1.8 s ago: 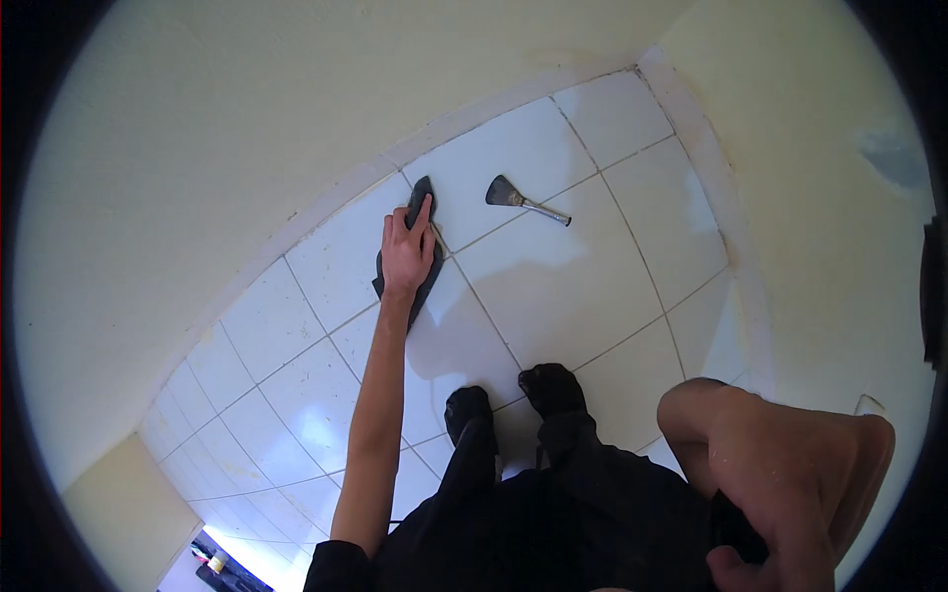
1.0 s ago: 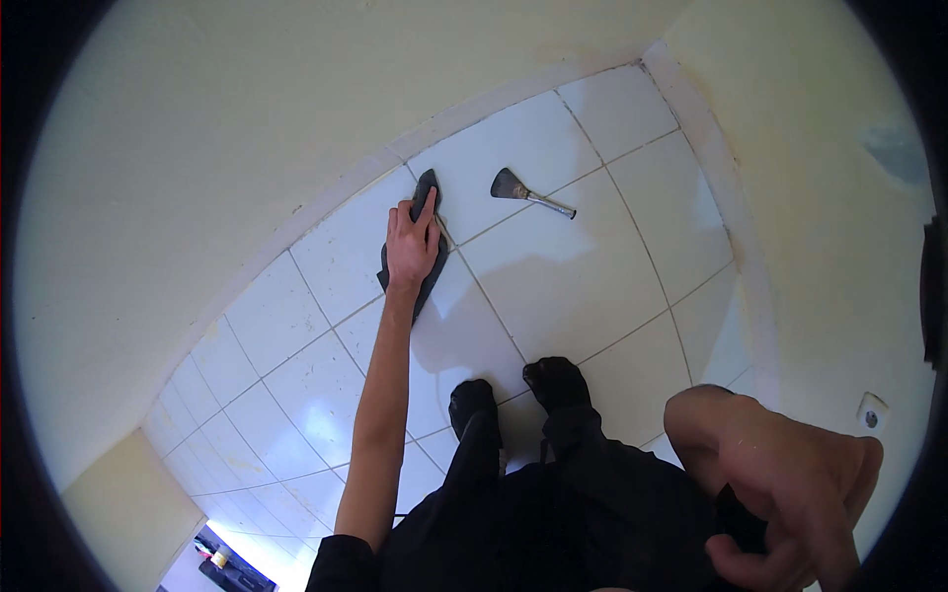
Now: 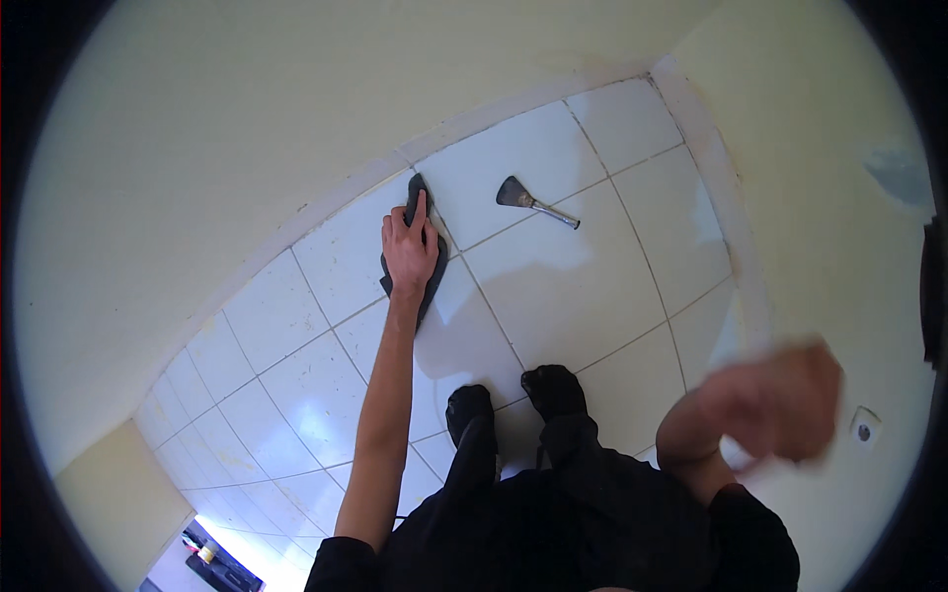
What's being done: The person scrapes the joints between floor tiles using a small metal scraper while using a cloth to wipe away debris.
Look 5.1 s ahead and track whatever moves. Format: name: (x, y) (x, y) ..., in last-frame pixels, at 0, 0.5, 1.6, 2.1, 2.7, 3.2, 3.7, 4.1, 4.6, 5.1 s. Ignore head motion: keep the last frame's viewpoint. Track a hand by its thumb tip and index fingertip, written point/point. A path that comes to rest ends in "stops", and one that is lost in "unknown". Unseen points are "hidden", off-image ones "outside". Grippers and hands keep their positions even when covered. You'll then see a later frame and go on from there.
small metal scraper: (533, 203) (537, 199) (468, 221) (462, 223) (460, 224) (459, 225) (456, 224) (459, 223) (492, 216) (564, 216)
left hand: (427, 222)/(425, 195) (483, 251)/(501, 223) (421, 222)/(406, 188) (422, 223)/(407, 189) (421, 222)/(406, 189) (420, 223)/(405, 190) (421, 223)/(405, 190) (421, 223)/(406, 190) (425, 237)/(417, 202) (432, 221)/(429, 179)
right hand: (790, 486)/(773, 455) (545, 216)/(546, 197) (480, 243)/(463, 211) (473, 241)/(459, 205) (471, 242)/(457, 207) (468, 240)/(457, 208) (460, 238)/(454, 210) (466, 236)/(457, 205) (501, 232)/(488, 200) (559, 230)/(565, 202)

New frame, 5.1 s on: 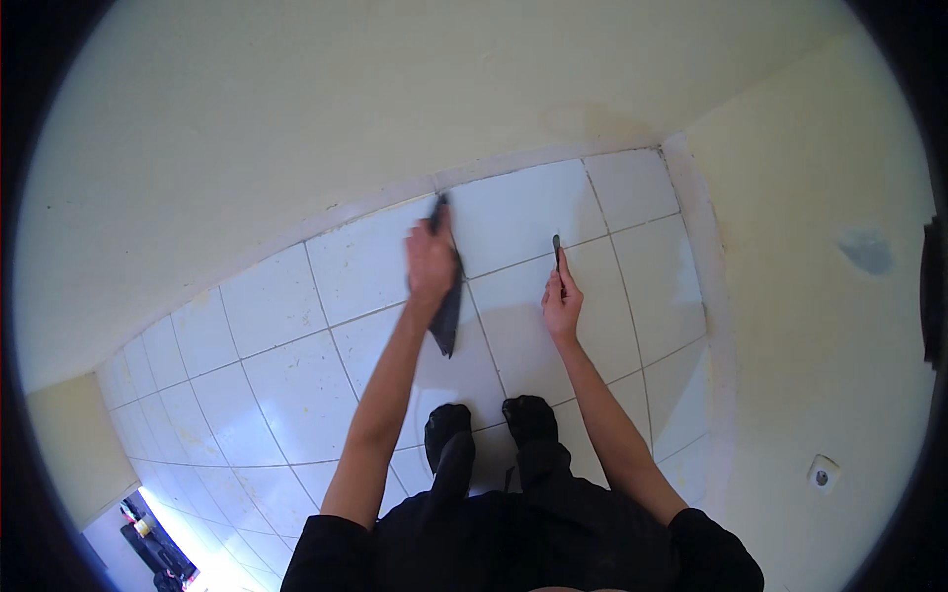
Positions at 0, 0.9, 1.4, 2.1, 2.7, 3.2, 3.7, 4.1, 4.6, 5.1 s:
dark gray cloth: (447, 281) (445, 274) (407, 318) (394, 310) (547, 266) (533, 240) (430, 273) stops
small metal scraper: (558, 262) (542, 268) (459, 300) (446, 309) (596, 326) (590, 315) (517, 286) (485, 227) (470, 224) (472, 223)
left hand: (437, 247)/(442, 208) (429, 237)/(435, 199) (394, 286)/(413, 269) (370, 280)/(396, 261) (594, 259)/(615, 238) (536, 211)/(542, 176) (406, 241)/(402, 209) unknown
right hand: (552, 274)/(561, 249) (539, 279)/(545, 254) (470, 307)/(461, 306) (459, 323)/(444, 301) (595, 335)/(599, 314) (591, 328)/(595, 305) (525, 300)/(520, 276) (494, 249)/(485, 218) (475, 238)/(473, 212) (472, 233)/(474, 212)

